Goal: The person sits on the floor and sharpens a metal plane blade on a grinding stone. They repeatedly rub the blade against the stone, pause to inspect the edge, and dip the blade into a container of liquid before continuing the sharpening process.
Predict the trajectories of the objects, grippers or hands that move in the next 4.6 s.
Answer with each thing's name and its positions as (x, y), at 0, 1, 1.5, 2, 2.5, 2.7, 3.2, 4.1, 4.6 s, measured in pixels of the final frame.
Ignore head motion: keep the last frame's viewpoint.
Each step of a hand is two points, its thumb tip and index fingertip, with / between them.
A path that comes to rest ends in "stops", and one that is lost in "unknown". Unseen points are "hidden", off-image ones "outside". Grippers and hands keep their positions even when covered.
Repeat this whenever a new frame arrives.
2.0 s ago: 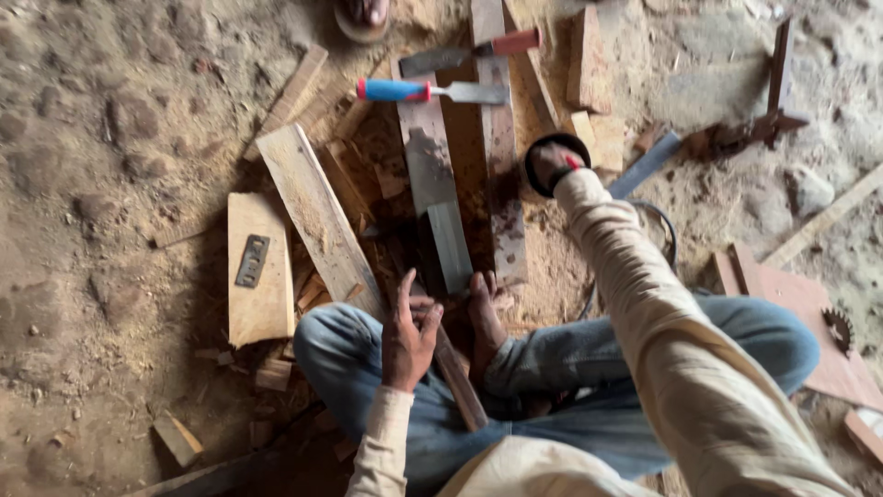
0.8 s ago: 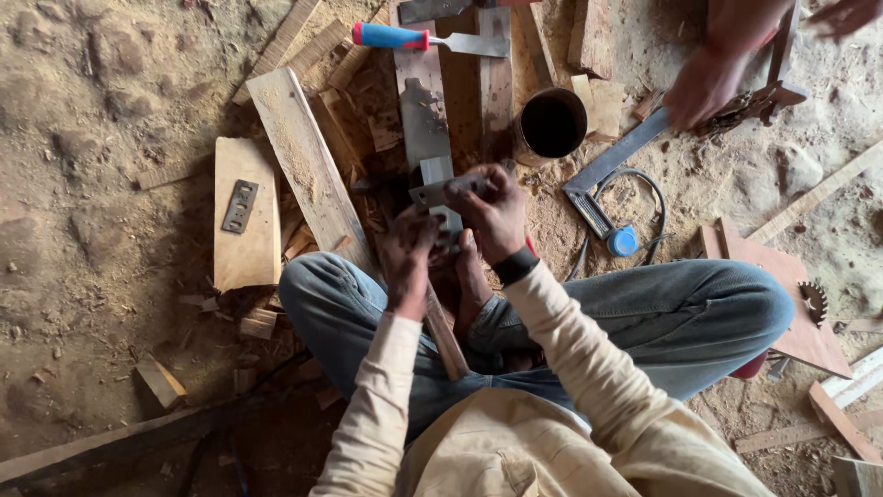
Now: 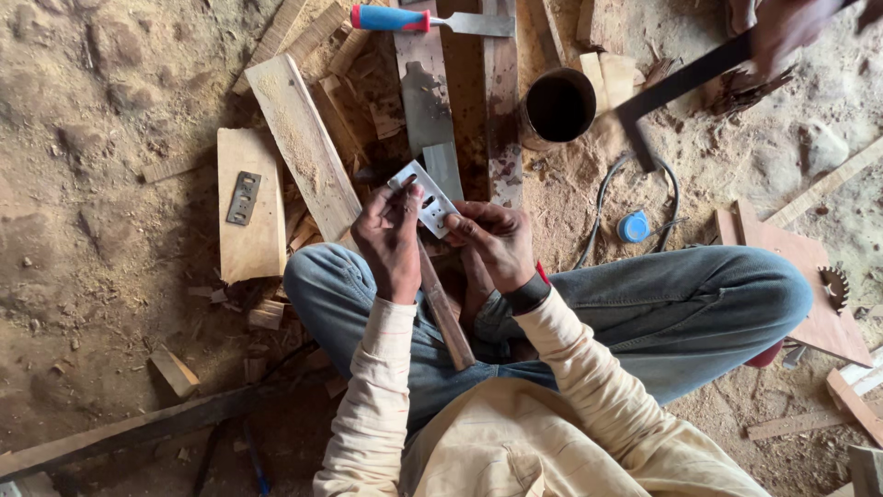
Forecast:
shiny slotted metal plane blade: (426, 199) (433, 185) (432, 201) (429, 199) (431, 214) (452, 228) (466, 246) (454, 247) (455, 235)
left hand: (413, 192)/(411, 185) (435, 197)/(429, 192) (427, 185)/(424, 189) (425, 184)/(424, 189) (438, 216)/(453, 184) (466, 206)/(490, 202) (467, 204)/(505, 217) (450, 223)/(497, 214) (457, 219)/(482, 214)
right hand: (455, 222)/(449, 209) (451, 183)/(450, 173) (448, 207)/(450, 192) (450, 231)/(456, 224) (467, 242)/(486, 178) (465, 249)/(478, 164) (472, 267)/(492, 181) (451, 260)/(500, 167) (463, 246)/(505, 166)

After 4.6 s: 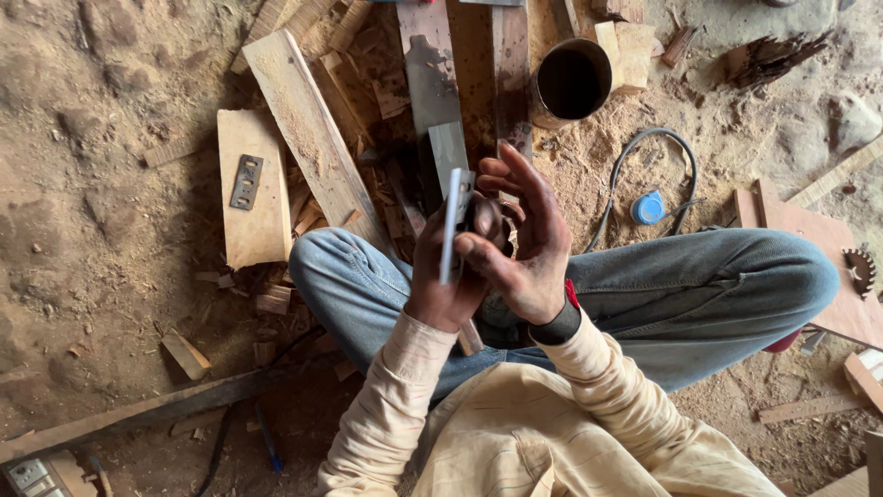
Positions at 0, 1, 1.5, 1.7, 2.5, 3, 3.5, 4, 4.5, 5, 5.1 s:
shiny slotted metal plane blade: (455, 228) (477, 191) (425, 158) (416, 174) (425, 170) (426, 151) (423, 149) (422, 138) (419, 135) (415, 127) (428, 157)
left hand: (458, 210)/(485, 204) (447, 188)/(463, 182) (420, 147)/(421, 151) (415, 159)/(407, 172) (421, 154)/(411, 151) (423, 154)/(414, 151) (420, 155)/(411, 159) (422, 152)/(415, 157) (421, 144)/(415, 148) (417, 140)/(408, 142) (427, 166)/(417, 161)
right hand: (463, 240)/(509, 152) (496, 240)/(513, 160) (481, 214)/(497, 168) (450, 234)/(451, 190) (427, 225)/(429, 167) (420, 221)/(439, 179) (413, 220)/(431, 180) (413, 218)/(432, 181) (408, 220)/(429, 185) (407, 216)/(431, 178) (413, 227)/(422, 186)

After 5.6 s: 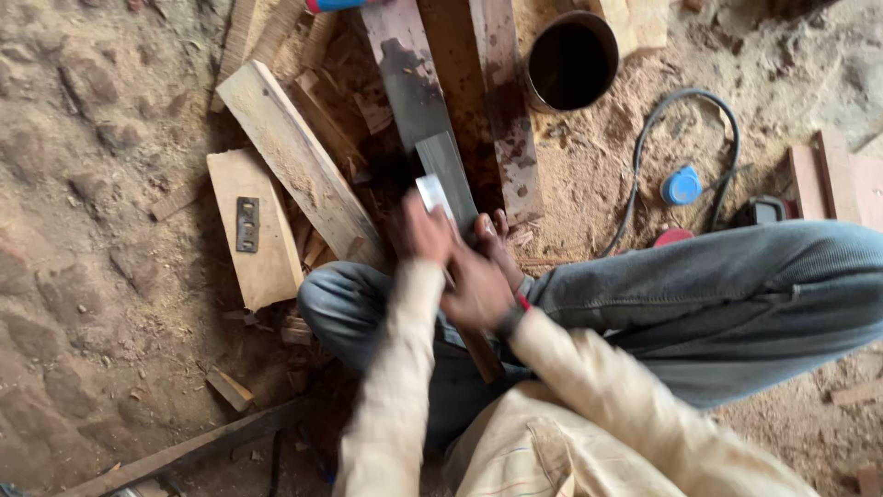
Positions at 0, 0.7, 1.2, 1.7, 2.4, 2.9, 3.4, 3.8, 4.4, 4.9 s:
shiny slotted metal plane blade: (437, 202) (429, 174) (432, 169) (423, 159) (450, 212) (457, 216) (391, 118) (412, 206) (415, 266) (420, 263)
left hand: (439, 200)/(429, 192) (432, 184)/(424, 184) (442, 181)/(431, 183) (426, 168)/(422, 171) (455, 211)/(445, 206) (463, 212)/(454, 204) (384, 99)/(382, 113) (399, 195)/(400, 210) (402, 253)/(404, 256) (409, 257)/(414, 258)
right hand: (419, 282)/(430, 226) (420, 268)/(439, 207) (428, 269)/(444, 225) (416, 255)/(436, 208) (433, 289)/(445, 225) (436, 289)/(451, 218) (423, 172)/(434, 111) (440, 225)/(441, 200) (423, 225)/(421, 185) (435, 263)/(431, 233)

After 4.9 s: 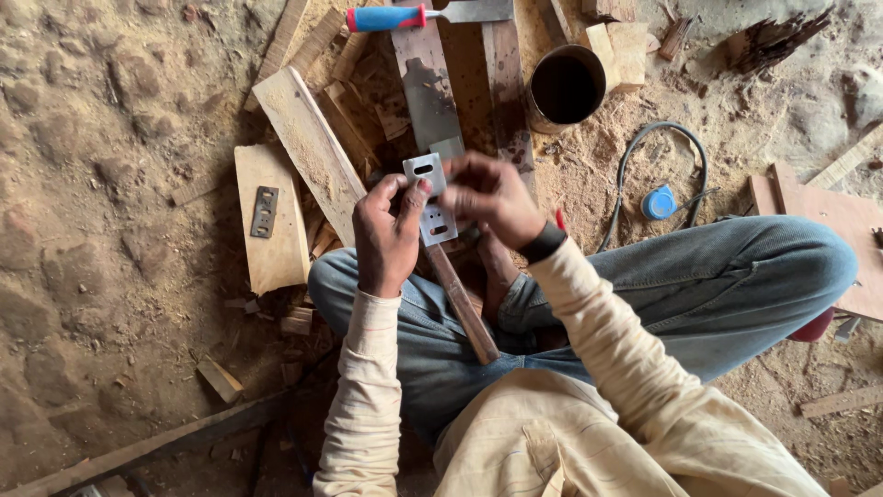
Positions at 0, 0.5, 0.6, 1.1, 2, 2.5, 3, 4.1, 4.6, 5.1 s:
shiny slotted metal plane blade: (432, 199) (445, 196) (453, 202) (439, 187) hidden hidden (386, 138) (426, 213) (408, 204) (371, 199)
left hand: (426, 182)/(427, 194) (424, 203)/(410, 167) (433, 219)/(438, 189) (443, 198)/(435, 201) (437, 200)/(433, 165) (437, 215)/(436, 179) (395, 147)/(382, 120) (431, 190)/(425, 198) (415, 179)/(414, 188) (375, 181)/(379, 182)
right hand: (444, 201)/(440, 180) (472, 210)/(459, 192) (478, 208)/(464, 196) (467, 200)/(463, 157) (482, 215)/(434, 175) (479, 215)/(433, 179) (431, 148)/(414, 99) (445, 216)/(445, 172) (452, 243)/(450, 213) (467, 253)/(462, 231)

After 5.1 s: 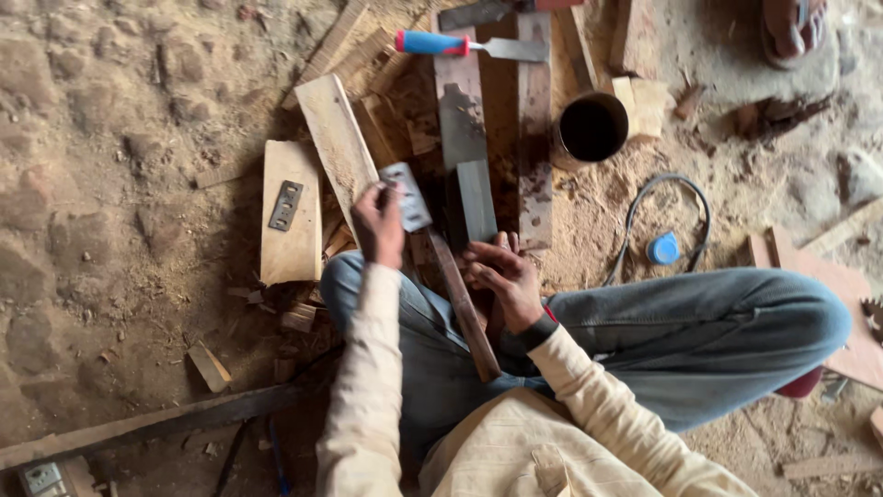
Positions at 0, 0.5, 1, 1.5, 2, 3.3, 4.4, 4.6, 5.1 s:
shiny slotted metal plane blade: (406, 197) (365, 195) stops
rusty slotted metal plane blade: (284, 206) (284, 206) (283, 200) (306, 189) (458, 225) (499, 265) (550, 299) (553, 291) (471, 247)
left hand: (396, 187)/(399, 190) (371, 189)/(359, 185) (296, 191)/(274, 181) (314, 187)/(301, 182) (441, 230)/(440, 224) (489, 273)/(483, 266) (527, 369)/(527, 369) (525, 350)/(519, 356) (448, 248)/(447, 245)
right hand: (477, 267)/(473, 246) (486, 275)/(484, 254) (492, 276)/(490, 256) (490, 269)/(487, 251) (471, 228)/(470, 197) (505, 260)/(511, 243) (551, 319)/(663, 259) (546, 303)/(595, 268) (480, 264)/(482, 251)

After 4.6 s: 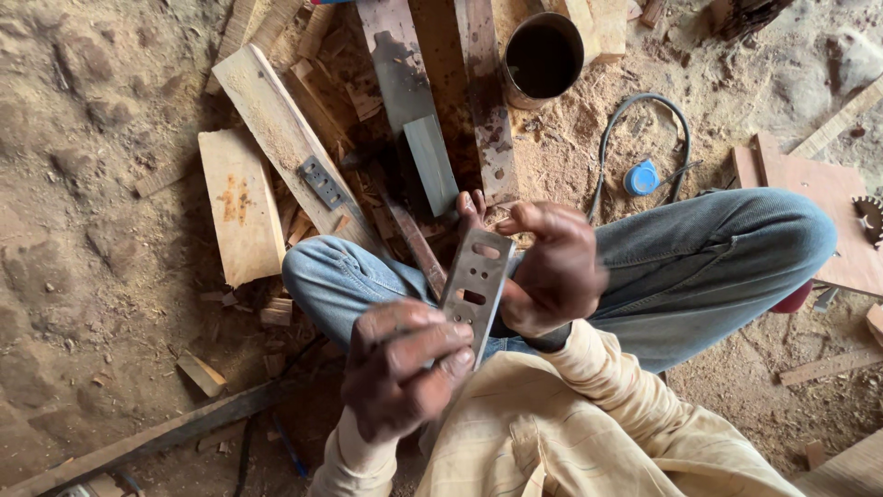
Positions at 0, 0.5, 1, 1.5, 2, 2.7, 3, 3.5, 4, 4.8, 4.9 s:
rusty slotted metal plane blade: (473, 294) (417, 229) (385, 227) (402, 223) (377, 244) (410, 188) (414, 170) (412, 163) (408, 123) (414, 136) (412, 124)
left hand: (478, 341)/(467, 353) (409, 225)/(408, 222) (379, 229)/(378, 225) (402, 229)/(394, 227) (372, 250)/(383, 217) (409, 175)/(406, 178) (412, 163)/(403, 168) (418, 161)/(409, 171) (412, 141)/(404, 146) (416, 146)/(406, 150) (415, 135)/(407, 142)
right hand: (494, 287)/(536, 246) (443, 237)/(443, 223) (430, 192)/(446, 128) (451, 174)/(447, 152) (447, 181)/(448, 156) (460, 204)/(464, 171) (422, 246)/(419, 205) (423, 251)/(423, 209) (416, 213)/(422, 166) (412, 222)/(427, 188) (414, 217)/(428, 174)

